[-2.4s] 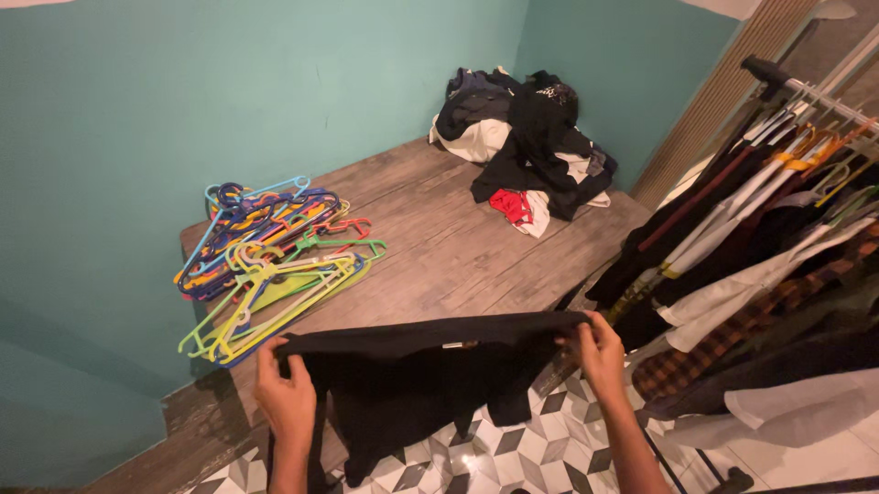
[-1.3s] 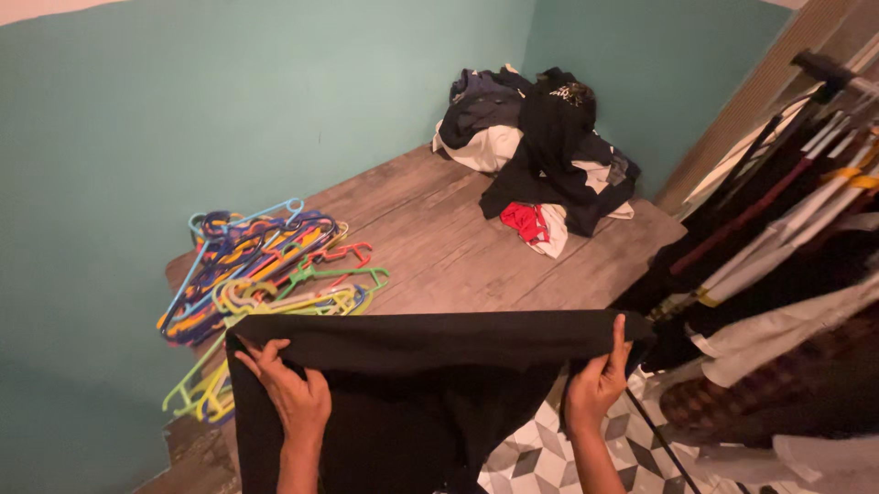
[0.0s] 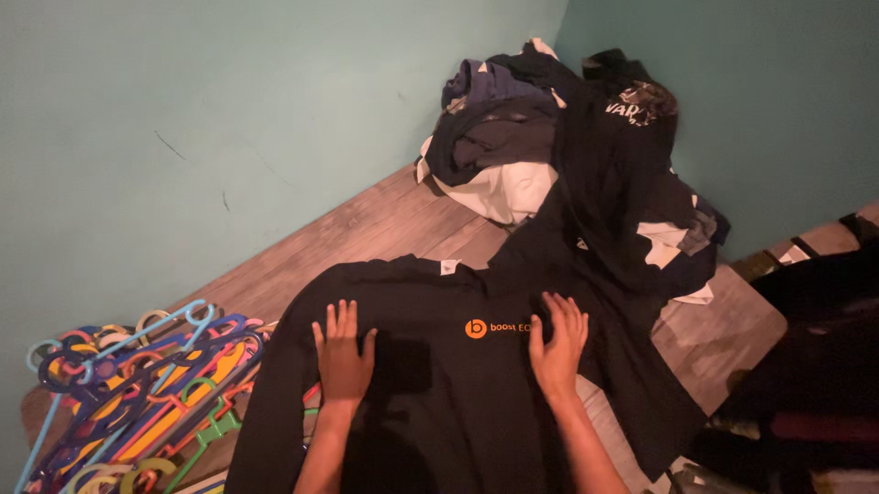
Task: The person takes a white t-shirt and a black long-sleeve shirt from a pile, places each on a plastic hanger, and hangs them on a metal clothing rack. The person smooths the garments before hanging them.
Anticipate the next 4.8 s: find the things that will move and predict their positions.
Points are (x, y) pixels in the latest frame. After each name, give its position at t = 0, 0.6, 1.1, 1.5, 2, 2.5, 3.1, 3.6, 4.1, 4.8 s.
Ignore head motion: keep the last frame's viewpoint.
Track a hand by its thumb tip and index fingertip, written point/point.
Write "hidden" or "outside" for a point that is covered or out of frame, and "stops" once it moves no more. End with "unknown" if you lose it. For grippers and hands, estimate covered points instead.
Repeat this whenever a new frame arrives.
black long-sleeve shirt with orange logo: (446, 412) (458, 388) (465, 374) (469, 369) (461, 371) (465, 401) (456, 459) outside outside outside
left hand: (373, 329)/(351, 300) (402, 299)/(382, 265) (402, 271)/(377, 247) (391, 241)/(386, 240) (419, 297)/(394, 268) (422, 329)/(396, 297) outside/(395, 461) outside outside outside
right hand: (535, 318)/(547, 294) (513, 233)/(515, 230) (506, 238)/(511, 230) (508, 235)/(510, 231) (488, 286)/(493, 255) (491, 307)/(502, 273) (515, 445)/(519, 407) outside outside outside

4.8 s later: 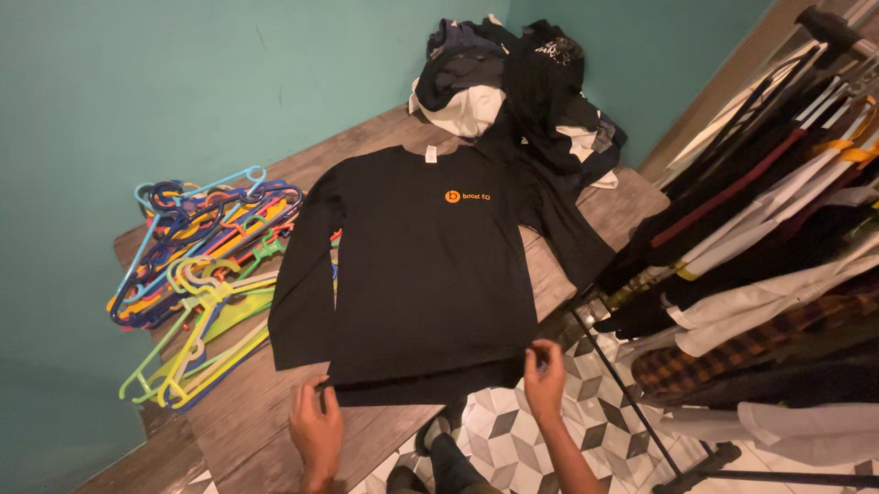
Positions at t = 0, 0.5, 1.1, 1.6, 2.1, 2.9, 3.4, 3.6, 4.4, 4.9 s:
black long-sleeve shirt with orange logo: (430, 268) (433, 268) (436, 268) (430, 267) (427, 260) (424, 233) (436, 215) (438, 208) (431, 187) (422, 181)
left hand: (329, 389)/(325, 380) (324, 392)/(319, 383) (316, 402)/(319, 384) (322, 410)/(332, 395) (334, 337)/(325, 334) (349, 265)/(339, 266) (362, 222)/(351, 221) (358, 208)/(352, 209) (353, 199)/(346, 195) (352, 210)/(341, 201)
right hand: (528, 350)/(535, 343) (516, 373)/(525, 351) (567, 380)/(556, 349) (562, 383)/(551, 359) (459, 350)/(456, 334) (421, 324)/(432, 321) (433, 319)/(444, 314) (433, 316)/(446, 309) (349, 176)/(353, 160) (343, 163)/(340, 158)

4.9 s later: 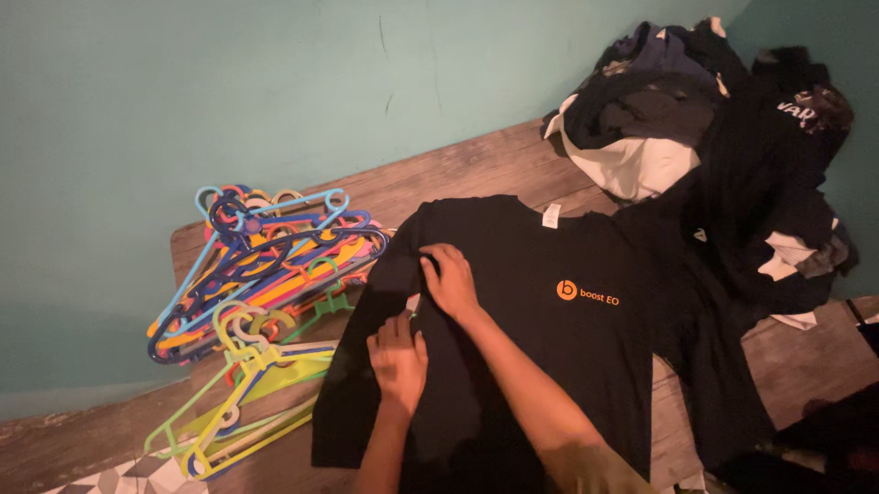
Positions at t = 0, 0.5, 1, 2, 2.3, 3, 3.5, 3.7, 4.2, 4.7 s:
black long-sleeve shirt with orange logo: (532, 354) (530, 362) (525, 380) (484, 451) (492, 446) (507, 405) (517, 396) (519, 395) (531, 423) (531, 423)
yellow-green plastic hanger: (261, 387) (261, 387) (261, 387) (261, 387) (261, 387) (266, 394) (227, 393) (197, 381) (304, 358) (357, 446)
left hand: (420, 335)/(408, 317) (434, 389)/(418, 354) (415, 455)/(388, 410) outside outside outside/(138, 475) outside outside outside outside
right hand: (425, 261)/(424, 251) (423, 308)/(434, 273) (414, 328)/(430, 291) outside/(328, 484) (274, 486)/(257, 440) (317, 462)/(332, 429) (314, 472)/(326, 434) (297, 489)/(299, 452) outside/(248, 491) outside

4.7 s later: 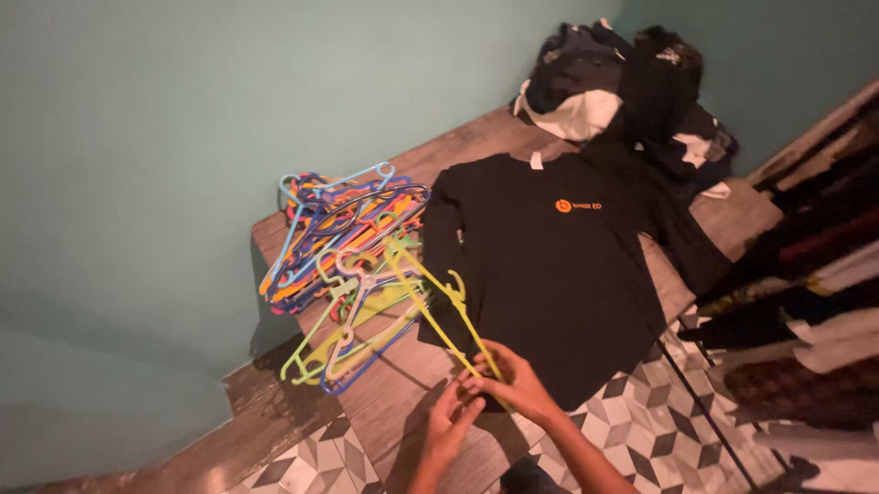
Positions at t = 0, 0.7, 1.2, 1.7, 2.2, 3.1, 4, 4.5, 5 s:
yellow-green plastic hanger: (442, 313) (522, 400) (578, 451) (624, 458) (640, 389) (602, 278) (590, 189) (588, 186) (581, 180)
left hand: (477, 403)/(466, 374) (455, 395)/(437, 366) (521, 475)/(500, 445) (587, 490)/(572, 452) (637, 437)/(603, 384) (593, 296)/(567, 261) (579, 181)/(569, 167) (593, 191)/(568, 159) (585, 183)/(562, 154)
right hand: (478, 380)/(478, 344) (588, 478)/(596, 414) outside/(683, 478) outside/(730, 483) (729, 448)/(746, 392) (669, 306)/(693, 266) (645, 194)/(661, 162) (641, 186)/(657, 158) (629, 180)/(648, 151)

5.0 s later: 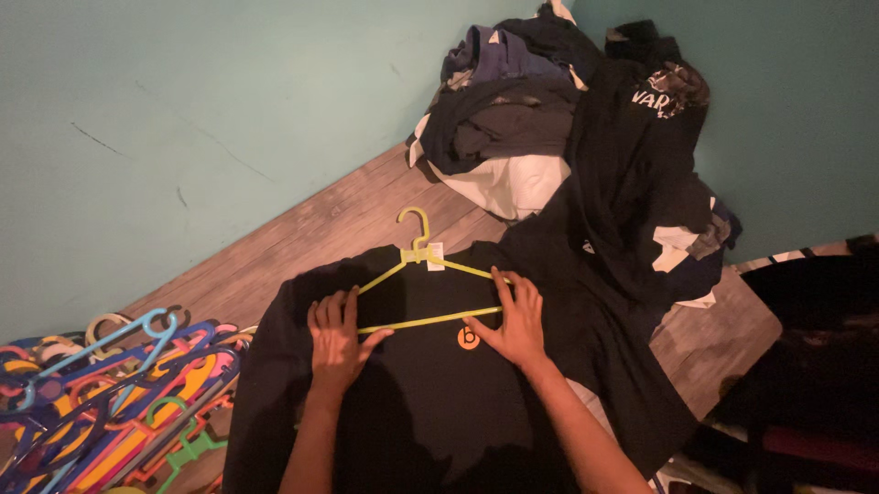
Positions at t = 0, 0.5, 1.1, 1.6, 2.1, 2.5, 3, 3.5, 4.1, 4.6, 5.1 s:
black long-sleeve shirt with orange logo: (437, 409) (430, 394) (426, 399) (425, 402) (425, 397) (423, 398) (427, 395) (438, 394) (446, 386) (454, 387) (456, 388)
yellow-green plastic hanger: (423, 287) (373, 260) (351, 261) (360, 256) (385, 253) (417, 259) (445, 258) (450, 252) (474, 230) (477, 228) (483, 224)
left hand: (392, 332)/(352, 290) (342, 311)/(298, 268) (322, 310)/(276, 271) (330, 306)/(287, 264) (346, 300)/(311, 250) (384, 300)/(353, 248) (414, 301)/(384, 251) (417, 300)/(389, 251) (404, 274)/(373, 248) (395, 279)/(411, 244) (395, 265)/(399, 246)
right hand: (466, 319)/(495, 269) (496, 279)/(492, 264) (469, 274)/(467, 265) (477, 282)/(478, 274) (480, 281)/(482, 272) (476, 283)/(478, 276) (475, 279)/(473, 271) (455, 239)/(457, 204) (486, 219)/(490, 197) (489, 219)/(489, 194) (496, 217)/(496, 193)

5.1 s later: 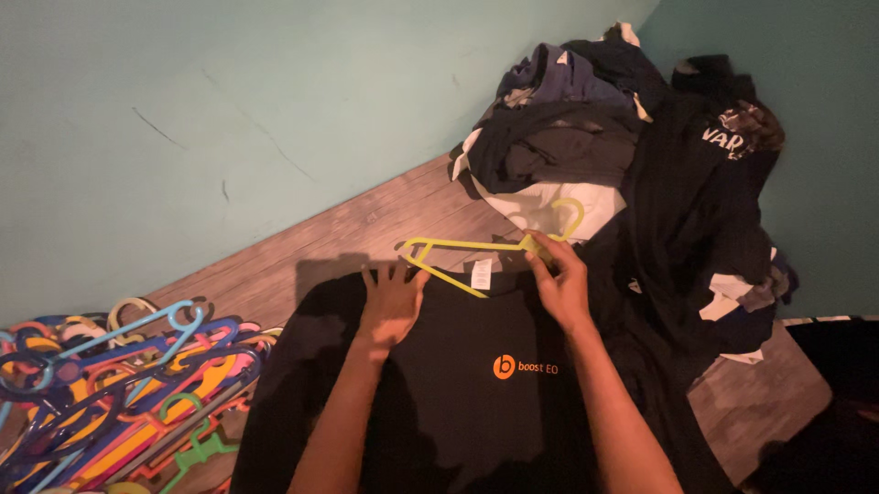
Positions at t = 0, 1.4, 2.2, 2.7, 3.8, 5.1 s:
black long-sleeve shirt with orange logo: (470, 425) (456, 415) (451, 403) (450, 403) (428, 461) outside
yellow-green plastic hanger: (515, 261) (489, 264) (457, 231) (457, 233) (465, 302) outside
left hand: (419, 290)/(424, 272) (407, 262)/(409, 254) (436, 302)/(421, 266) (432, 303)/(414, 264) (418, 461)/(394, 413) outside
right hand: (529, 255)/(531, 231) (494, 271)/(492, 248) (459, 235)/(458, 213) (478, 239)/(480, 225) (488, 320)/(494, 308) outside

